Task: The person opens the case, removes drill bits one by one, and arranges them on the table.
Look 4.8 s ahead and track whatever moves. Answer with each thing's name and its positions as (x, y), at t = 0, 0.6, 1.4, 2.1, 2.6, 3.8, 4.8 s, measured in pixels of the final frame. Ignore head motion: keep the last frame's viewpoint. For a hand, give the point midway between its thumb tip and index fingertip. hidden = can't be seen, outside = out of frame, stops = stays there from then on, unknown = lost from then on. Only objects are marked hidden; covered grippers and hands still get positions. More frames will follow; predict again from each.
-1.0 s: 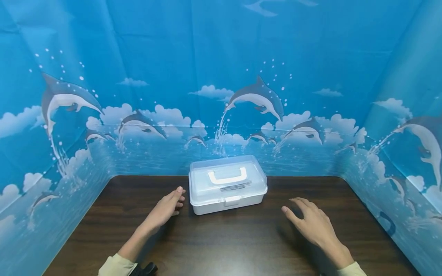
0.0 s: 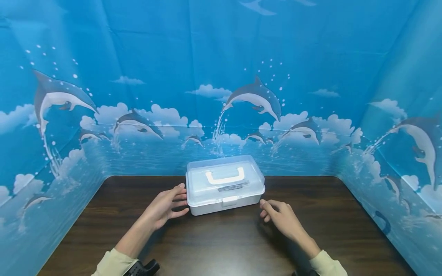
left hand: (180, 187) (185, 187) (185, 188) (185, 188) (186, 187) (184, 188) (181, 178)
right hand: (255, 205) (234, 202) (229, 202) (229, 201) (230, 201) (228, 209) (254, 186)

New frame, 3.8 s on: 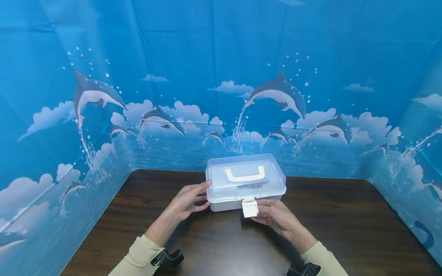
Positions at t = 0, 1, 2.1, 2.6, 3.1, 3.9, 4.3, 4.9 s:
white plastic case with clear lid: (245, 182) (245, 183) (245, 184) (245, 190) (246, 202) (247, 217) (242, 220) (225, 219)
left hand: (204, 184) (201, 175) (212, 185) (206, 175) (202, 171) (199, 172) (195, 177) (187, 182)
right hand: (246, 207) (274, 186) (266, 185) (274, 180) (282, 170) (282, 172) (275, 182) (262, 194)

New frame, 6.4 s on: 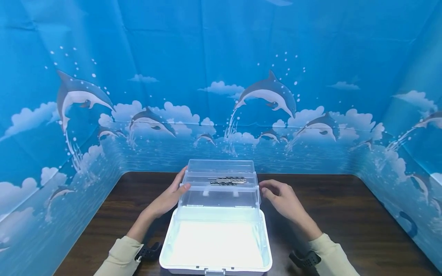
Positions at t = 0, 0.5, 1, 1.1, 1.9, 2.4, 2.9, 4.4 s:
black twist drill bit: (227, 182) (227, 182) (227, 182) (227, 182) (227, 182) (227, 182) (228, 178) (279, 172)
right hand: (257, 188) (248, 177) (236, 183) (235, 184) (234, 185) (235, 183) (236, 176) (290, 171)

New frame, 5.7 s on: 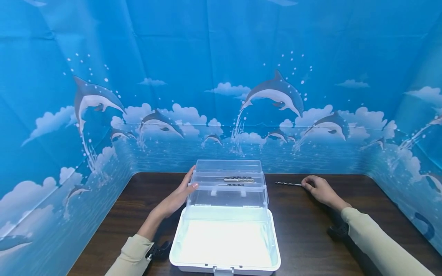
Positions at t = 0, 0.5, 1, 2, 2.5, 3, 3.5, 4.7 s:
right hand: (297, 185) (297, 184) (296, 182) (256, 171) (237, 180) (234, 187) (234, 186) (242, 177)

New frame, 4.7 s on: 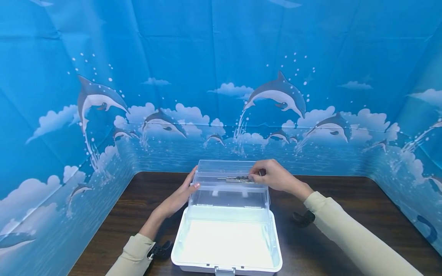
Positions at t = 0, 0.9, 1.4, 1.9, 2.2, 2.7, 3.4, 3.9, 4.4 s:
short black twist drill bit: (240, 180) (282, 172) (288, 183) (290, 187) stops
right hand: (244, 178) (286, 173) (291, 184) (294, 188) (293, 189) (293, 189) (293, 183) (273, 174) (254, 177)

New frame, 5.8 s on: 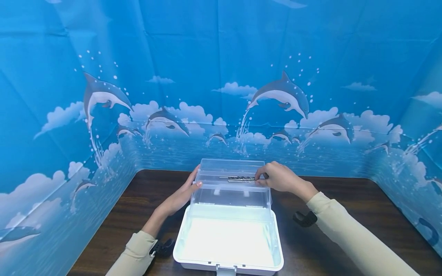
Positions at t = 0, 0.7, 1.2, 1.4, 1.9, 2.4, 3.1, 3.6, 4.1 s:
thin silver drill bit: (242, 181) (242, 182) (243, 181) (244, 180) (249, 174) (268, 167) (287, 178) (291, 187) (291, 188)
right hand: (250, 184) (251, 184) (251, 181) (252, 180) (257, 177) (276, 172) (295, 182) (298, 190) (298, 192)

